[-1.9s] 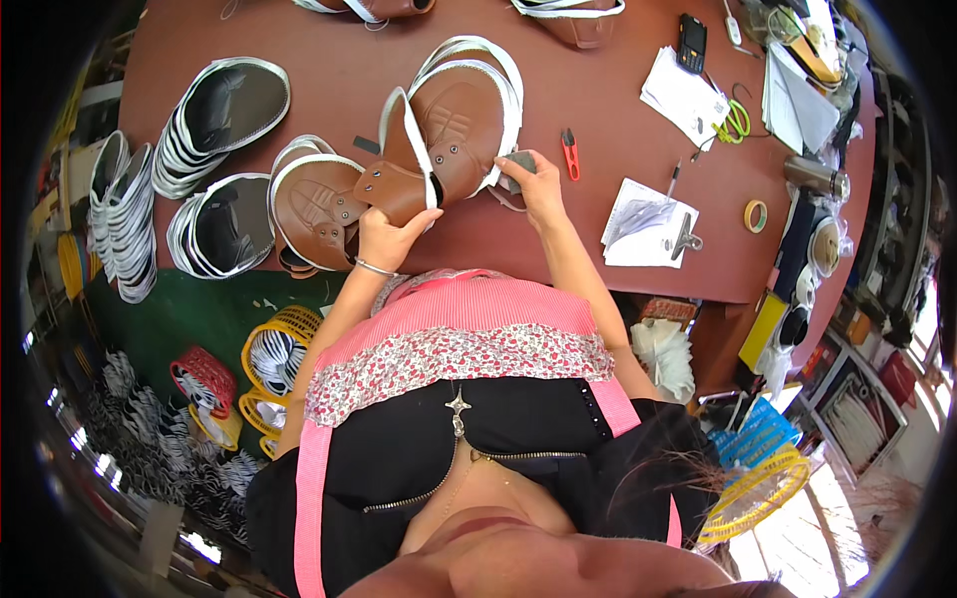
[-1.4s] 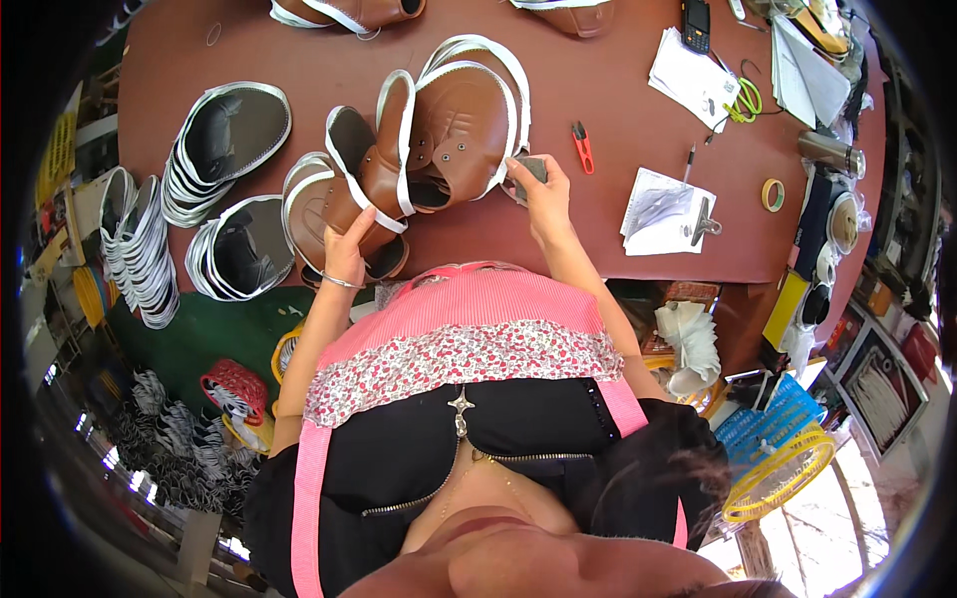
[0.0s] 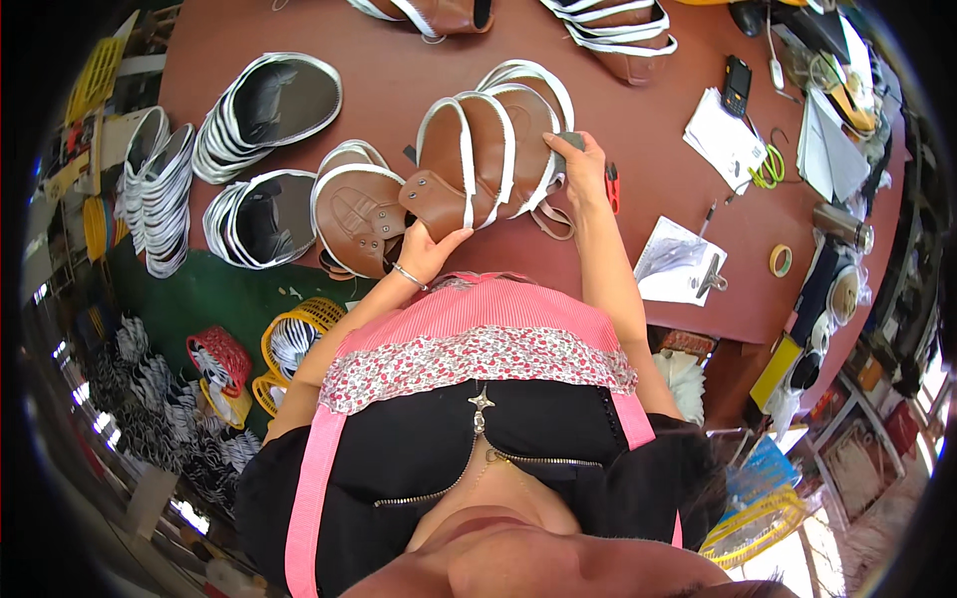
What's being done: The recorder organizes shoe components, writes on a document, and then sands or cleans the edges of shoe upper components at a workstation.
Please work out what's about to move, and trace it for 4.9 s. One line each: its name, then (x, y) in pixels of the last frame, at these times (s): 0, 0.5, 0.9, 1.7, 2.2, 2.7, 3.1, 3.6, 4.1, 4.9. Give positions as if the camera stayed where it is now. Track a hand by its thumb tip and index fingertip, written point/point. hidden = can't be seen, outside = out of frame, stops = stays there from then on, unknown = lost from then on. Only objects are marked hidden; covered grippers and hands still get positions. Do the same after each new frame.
gray sanding block: (568, 144) (566, 142) (566, 175) (453, 219) stops
small bunch of brown shoe uppers: (467, 161) (463, 161) (405, 181) (229, 305) (231, 292) (338, 254) (315, 237) (279, 210) stops
short stack of brown shoe uppers: (359, 212) (359, 212) (359, 212) (366, 223) (348, 215) (355, 191) (333, 205) (319, 190) (307, 199) (307, 199)
brown shoe upper with white trim: hidden hidden hidden hidden hidden hidden hidden (171, 267) (317, 73) (304, 85)
left hand: (466, 232)/(460, 215) (474, 238)/(461, 217) (427, 257)/(416, 241) (259, 326)/(235, 325) (271, 319)/(256, 312) (371, 305)/(356, 294) (332, 261)/(333, 249) (195, 287)/(192, 264) (271, 102)/(280, 89) (438, 174)/(443, 161)
right hand: (547, 138)/(559, 137) (547, 134)/(557, 134) (547, 162)/(548, 161) (398, 216)/(402, 188) (367, 221)/(379, 203) (410, 210)/(412, 210) (368, 229)/(368, 199) (282, 191)/(292, 178) (371, 211)/(375, 207) (559, 183)/(561, 176)

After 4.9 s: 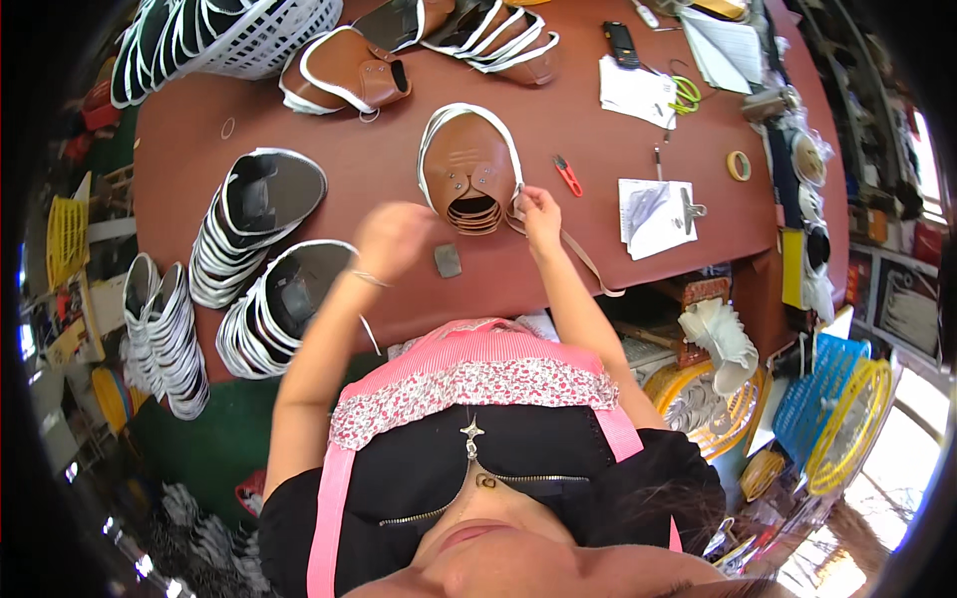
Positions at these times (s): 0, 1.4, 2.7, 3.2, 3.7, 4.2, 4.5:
gray sanding block: (447, 260) (447, 260) (493, 152) (498, 145) (555, 144) (536, 134) (536, 134)
brown shoe upper with white trim: hidden (324, 239) (391, 188) (387, 248) (384, 232) (347, 194) (343, 178)
left hand: (414, 223)/(414, 211) (381, 241)/(380, 231) (452, 198)/(442, 176) (452, 239)/(432, 224) (448, 247)/(421, 254) (388, 250)/(361, 245) (454, 279)/(437, 270)
right hand: (519, 195)/(517, 189) (472, 245)/(463, 238) (486, 154)/(503, 147) (480, 161)/(498, 155) (552, 139)/(570, 135) (523, 202)/(529, 204) (487, 228)/(487, 229)

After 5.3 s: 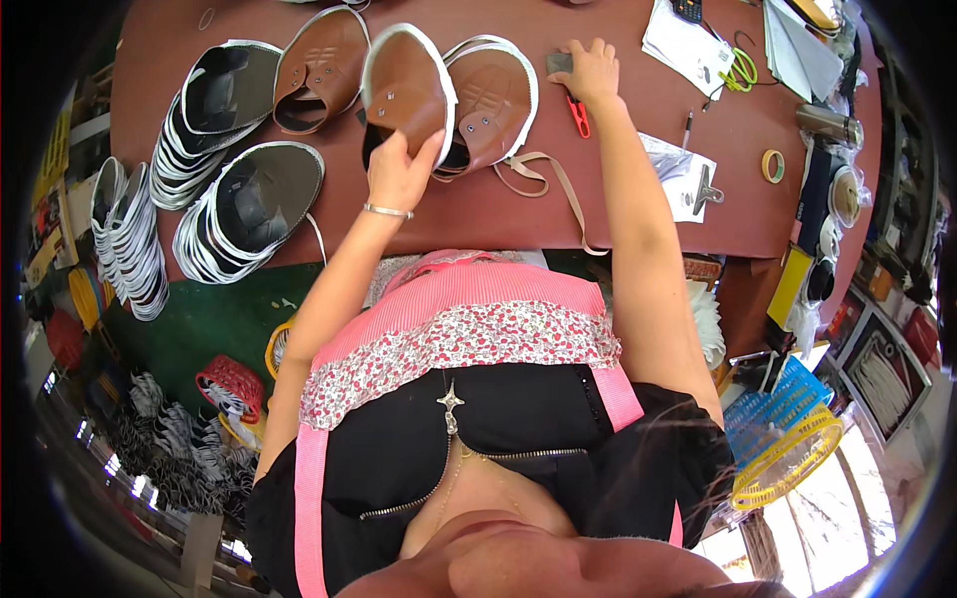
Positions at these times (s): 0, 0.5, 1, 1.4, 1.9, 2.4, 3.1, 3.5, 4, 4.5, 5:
gray sanding block: (559, 63) (526, 115) (492, 122) (595, 79) stops
nested stack of brown shoe uppers: (487, 105) (487, 105) (487, 105) (487, 105) (487, 105) (466, 87) (354, 196) (299, 183) stops
brown shoe upper with white trim: (320, 70) (320, 70) (320, 70) (320, 70) (320, 70) (320, 70) (320, 70) (318, 72) (288, 57) (256, 72) (254, 82)
small bunch of brown shoe uppers: (407, 93) (426, 73) (425, 70) (431, 113) (428, 124) (396, 125) (313, 218) (261, 200) (251, 201) stops
left hand: (443, 137)/(418, 143) (477, 135)/(448, 96) (475, 138)/(449, 103) (441, 187)/(417, 171) (436, 198)/(416, 182) (415, 195)/(394, 173) (283, 216)/(270, 191) (275, 184)/(241, 154) (253, 88)/(252, 82) (205, 87)/(202, 56) (188, 118)/(182, 79)
right hand: (560, 71)/(570, 49) (508, 116)/(529, 106) (491, 121)/(509, 115) (547, 118)/(566, 117) (470, 144)/(476, 138) (508, 111)/(516, 107) (306, 245)/(305, 224) (360, 72)/(368, 73) outside outside outside

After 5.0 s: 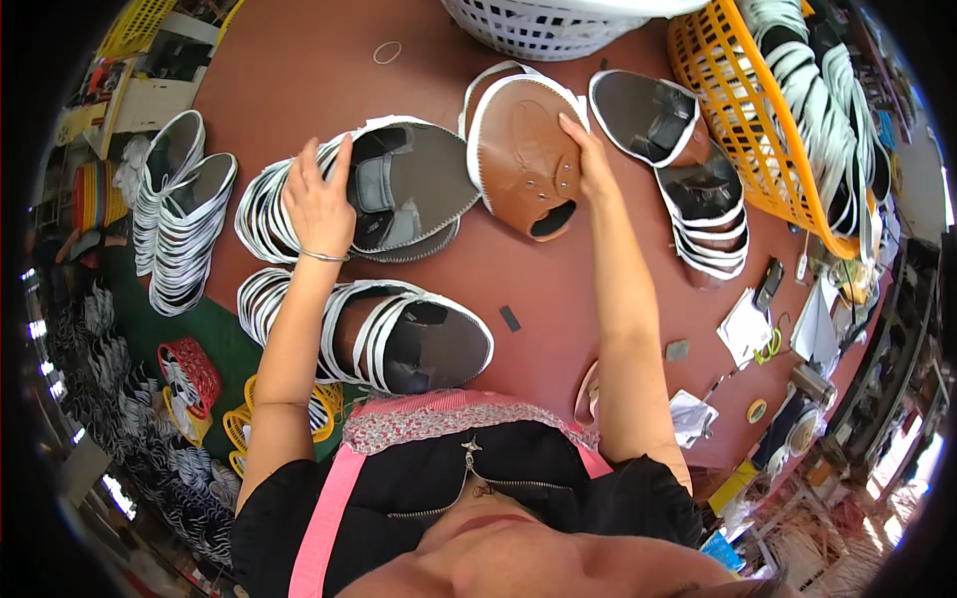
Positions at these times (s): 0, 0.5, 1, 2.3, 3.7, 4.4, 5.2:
gray sanding block: (676, 350) (676, 350) (676, 350) (614, 338) (670, 339) stops
nested stack of brown shoe uppers: (523, 149) (569, 303) (604, 327) stops
few nested brown shoe uppers: hidden hidden (589, 320) (540, 292) (541, 298) (525, 335) (450, 311)
left hand: (334, 189)/(350, 139) (534, 377)/(575, 349) (540, 369)/(543, 357) (567, 320)/(548, 304) (560, 340)/(538, 325) (532, 388)/(530, 367) (424, 313)/(380, 296)
right hand: (565, 120)/(557, 116) (620, 298)/(603, 280) (604, 348)/(604, 335) (602, 338)/(611, 338) (642, 335)/(660, 330) (620, 340)/(618, 333) (638, 329)/(642, 330)

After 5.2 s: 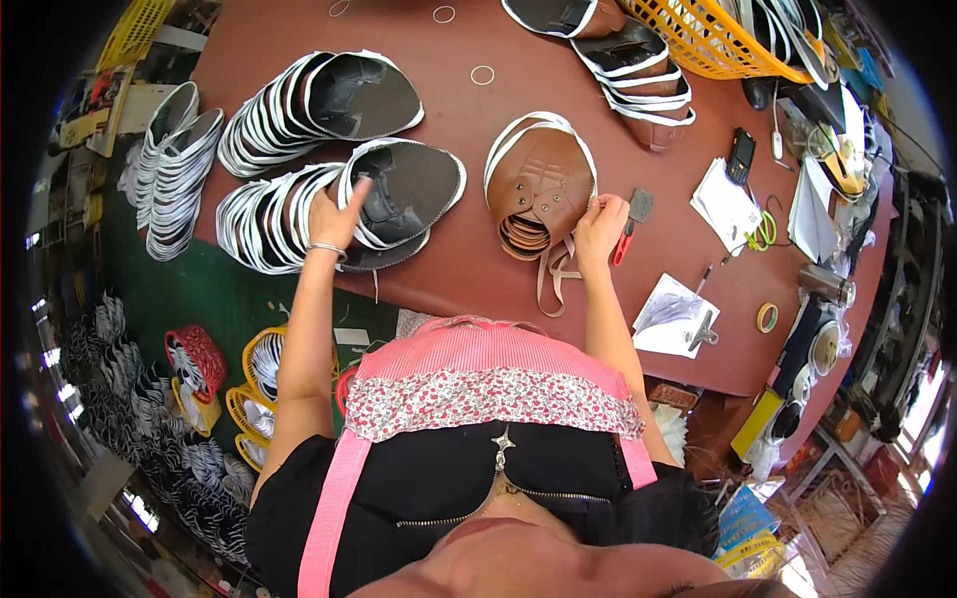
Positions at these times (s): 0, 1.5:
few nested brown shoe uppers: (396, 194) (379, 227)
left hand: (368, 191)/(334, 186) (466, 252)/(471, 246)
right hand: (596, 201)/(601, 202) (586, 186)/(590, 184)

